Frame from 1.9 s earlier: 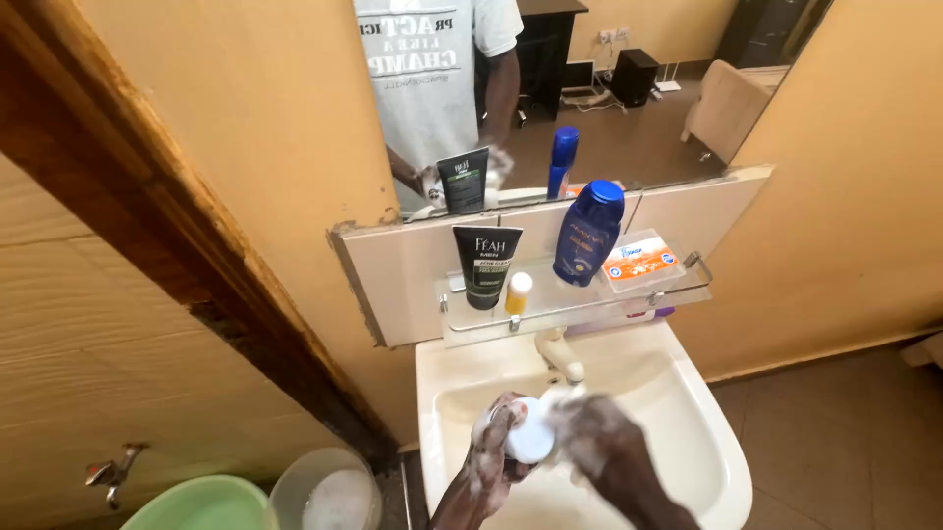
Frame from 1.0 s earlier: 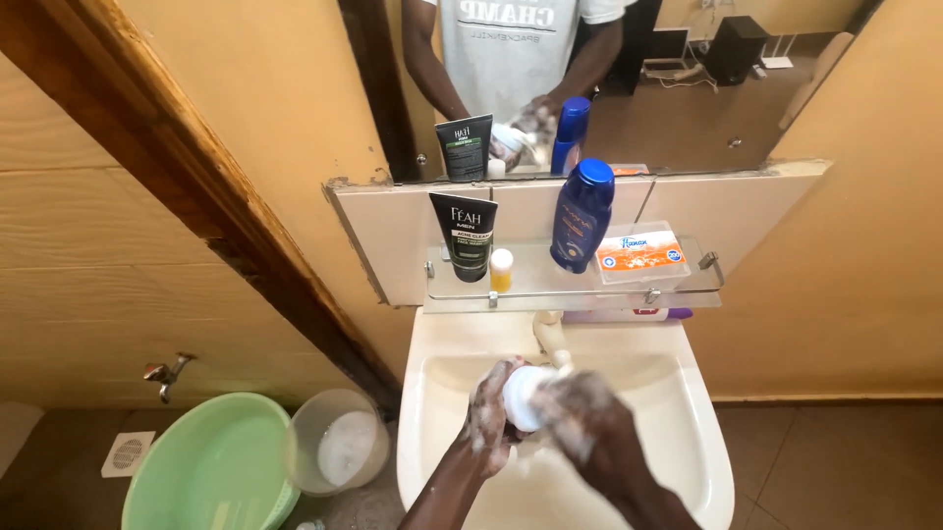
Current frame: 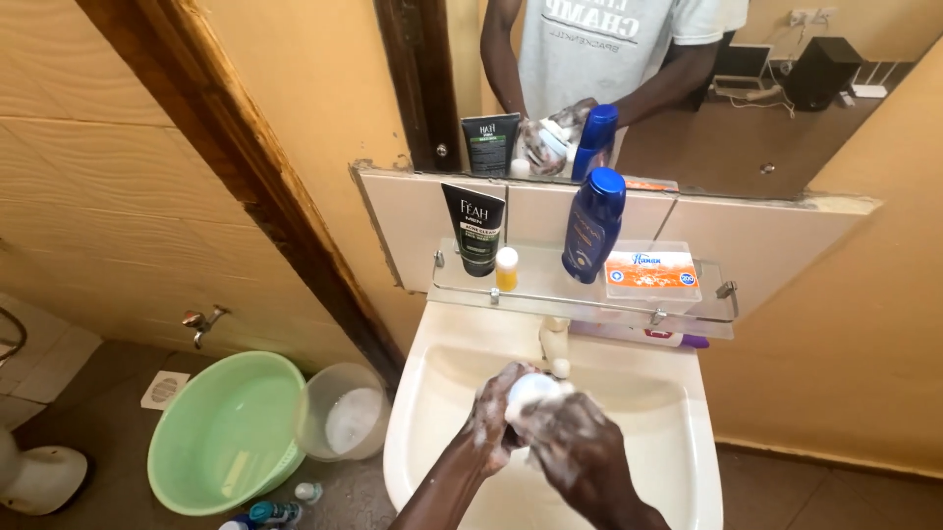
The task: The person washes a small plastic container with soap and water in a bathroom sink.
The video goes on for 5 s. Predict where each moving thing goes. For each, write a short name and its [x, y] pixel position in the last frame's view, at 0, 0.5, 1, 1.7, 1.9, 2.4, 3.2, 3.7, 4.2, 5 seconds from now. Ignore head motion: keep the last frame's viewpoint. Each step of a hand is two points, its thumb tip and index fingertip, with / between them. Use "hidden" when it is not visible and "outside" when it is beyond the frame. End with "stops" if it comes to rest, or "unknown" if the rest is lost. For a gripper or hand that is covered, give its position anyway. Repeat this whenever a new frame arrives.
small white plastic jar: [530, 396] [519, 395] [516, 389] [481, 400] [487, 395] [498, 379] [513, 380] [514, 386] [545, 413] [527, 405]
white mesh washcloth: [551, 395] [545, 391] [552, 380] [518, 386] [519, 380] [586, 400] [583, 412] [573, 425] [589, 417] [575, 427]
left hand: [516, 359]/[534, 371] [512, 356]/[531, 367] [494, 357]/[513, 368] [463, 375]/[483, 385] [482, 357]/[500, 370] [487, 343]/[509, 367] [490, 330]/[524, 352] [504, 348]/[530, 362] [541, 376]/[573, 388] [524, 365]/[547, 381]
right hand: [536, 439]/[520, 418] [533, 430]/[521, 407] [540, 417]/[529, 399] [516, 425]/[503, 405] [511, 422]/[497, 395] [606, 369]/[602, 354] [604, 385]/[605, 360] [584, 427]/[580, 389] [618, 374]/[616, 355] [570, 423]/[588, 359]

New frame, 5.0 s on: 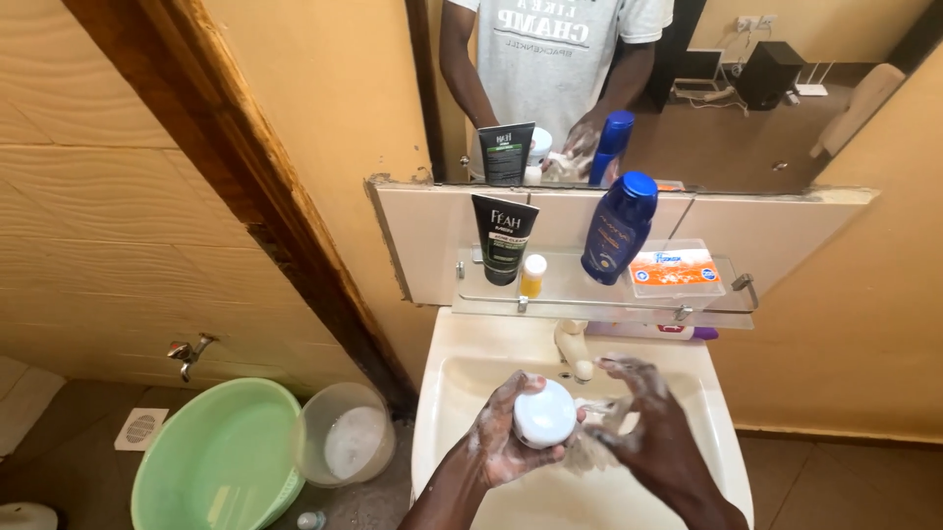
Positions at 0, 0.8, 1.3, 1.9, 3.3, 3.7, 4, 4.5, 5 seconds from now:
small white plastic jar: [544, 415] [501, 387] [523, 397] [524, 389] [552, 401] [563, 407] [573, 420] [571, 427] [573, 434]
white mesh washcloth: [592, 433] [573, 413] [539, 418] [542, 421] [583, 403] [581, 392] [605, 394] [609, 455] [589, 433]
left hand: [538, 375]/[559, 388] [486, 350]/[516, 366] [522, 380]/[535, 379] [500, 354]/[534, 371] [545, 360]/[563, 381] [555, 363]/[571, 386] [567, 373]/[581, 388] [556, 398]/[564, 394] [549, 387]/[588, 426]
right hand: [587, 428]/[599, 364] [583, 414]/[584, 377] [542, 401]/[542, 390] [546, 391]/[547, 379] [579, 432]/[563, 418] [593, 416]/[588, 403] [602, 422]/[592, 392] [602, 486]/[583, 479] [601, 465]/[589, 450]

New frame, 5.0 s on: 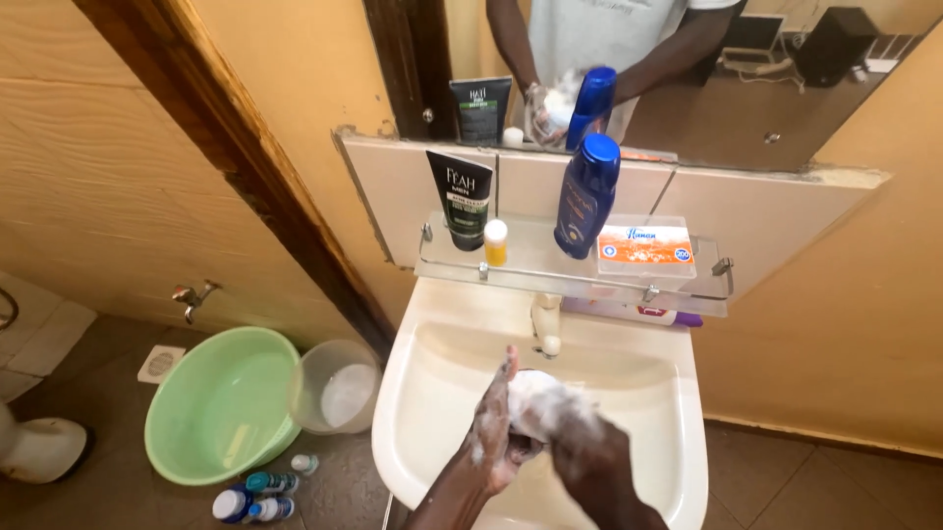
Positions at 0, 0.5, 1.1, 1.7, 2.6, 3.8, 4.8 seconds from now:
small white plastic jar: [528, 400] [515, 373] [517, 383] [505, 342] [499, 371] [505, 383] [513, 377]
white mesh washcloth: [551, 403] [509, 394] [531, 374] [514, 390] [508, 380] [551, 429] [560, 384]
left hand: [509, 353]/[545, 394] [480, 355]/[499, 352] [485, 337]/[501, 354] [476, 320]/[489, 328] [497, 332]/[516, 348] [500, 352]/[514, 358] [510, 343]/[516, 346]
right hand: [559, 436]/[547, 419] [513, 422]/[499, 403] [538, 366]/[526, 341] [516, 398]/[521, 385] [519, 414]/[498, 385] [581, 438]/[585, 400] [565, 391]/[576, 357]

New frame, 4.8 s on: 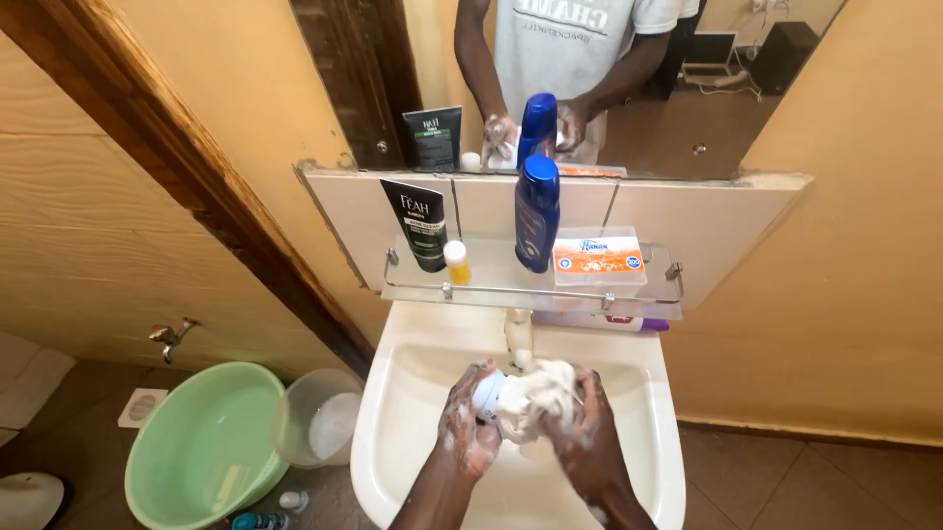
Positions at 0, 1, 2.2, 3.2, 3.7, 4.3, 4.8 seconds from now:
small white plastic jar: [491, 396] [470, 400] [456, 403] [459, 386] [493, 376] [475, 417] [476, 421]
white mesh washcloth: [536, 400] [506, 374] [476, 384] [471, 398] [500, 416] [562, 433] [598, 411]
left hand: [486, 363]/[493, 365] [458, 361]/[471, 366] [453, 368]/[484, 369] [464, 350]/[486, 356] [485, 351]/[507, 358] [478, 405]/[479, 398] [577, 446]/[556, 422]
right hand: [541, 407]/[550, 372] [499, 393]/[493, 371] [469, 378]/[464, 353] [463, 401]/[466, 370] [489, 424]/[481, 402] [588, 414]/[596, 388] [624, 390]/[626, 372]

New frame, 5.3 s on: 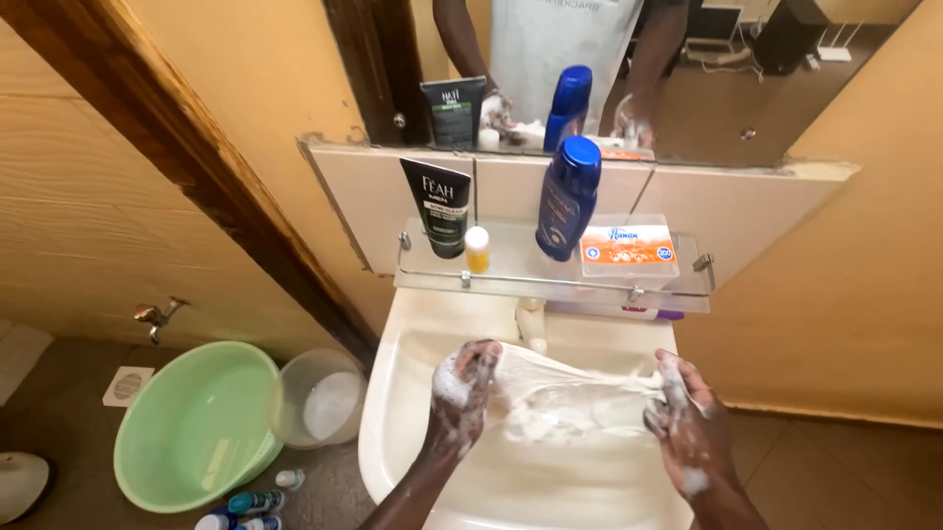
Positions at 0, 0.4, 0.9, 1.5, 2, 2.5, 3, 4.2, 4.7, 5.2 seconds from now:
white mesh washcloth: [567, 395] [495, 392] [469, 400] [477, 382] [484, 382] [507, 386] [482, 379] [548, 385] [588, 408] [566, 447]
left hand: [494, 350]/[501, 354] [498, 339]/[510, 344] [482, 354]/[486, 338] [474, 329]/[489, 317] [473, 391]/[483, 347] [465, 335]/[480, 331] [432, 316]/[465, 324] [545, 402]/[552, 357] [489, 450]/[463, 404] [504, 445]/[490, 408]
right hand: [672, 374]/[655, 358] [544, 416]/[553, 358] [525, 402]/[553, 317] [491, 419]/[498, 353] [523, 383]/[522, 368] [550, 358]/[561, 342] [525, 403]/[528, 369] [510, 435]/[514, 391] [574, 421]/[585, 386] [590, 420]/[579, 414]

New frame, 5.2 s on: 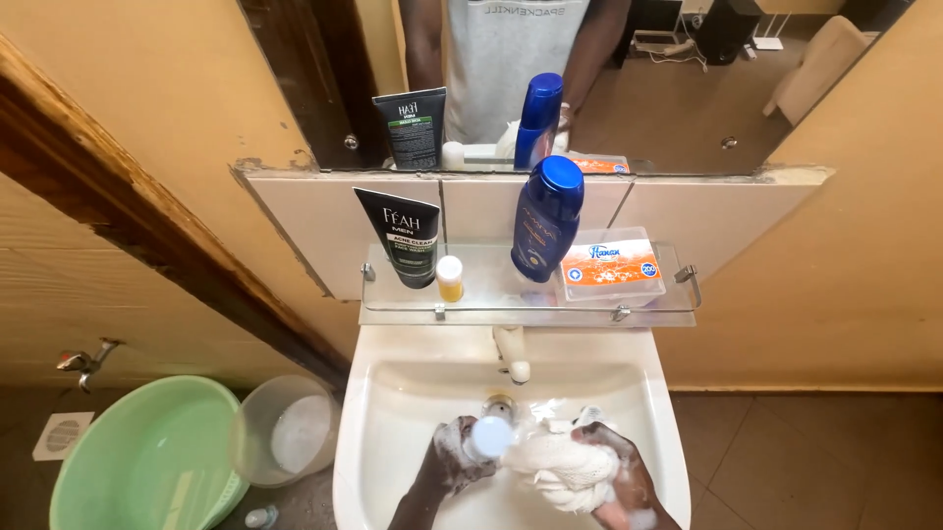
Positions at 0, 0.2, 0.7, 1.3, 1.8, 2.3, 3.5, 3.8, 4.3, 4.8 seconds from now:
small white plastic jar: [491, 436] [509, 434] [553, 429] [550, 425] [542, 420] [532, 414] hidden hidden [487, 397] [523, 406]
white mesh washcloth: [566, 465] [557, 443] [638, 475] [574, 411] [539, 404] [557, 429] [497, 403] [503, 420] [512, 426] [568, 410]
left hand: [498, 465]/[479, 426] [515, 472]/[496, 421] [574, 447]/[564, 411] [527, 398]/[525, 411] [518, 432]/[523, 423] [508, 392]/[520, 386] [478, 381]/[507, 387] [490, 391]/[499, 402] [461, 371]/[491, 375] [500, 384]/[518, 391]
right hand: [588, 435]/[575, 429] [588, 417]/[578, 417] [661, 424]/[642, 415] [561, 395]/[582, 400] [527, 420]/[541, 395] [570, 395]/[536, 378] [483, 397]/[505, 385] [505, 385]/[513, 363] [511, 449]/[509, 415] [558, 434]/[539, 392]

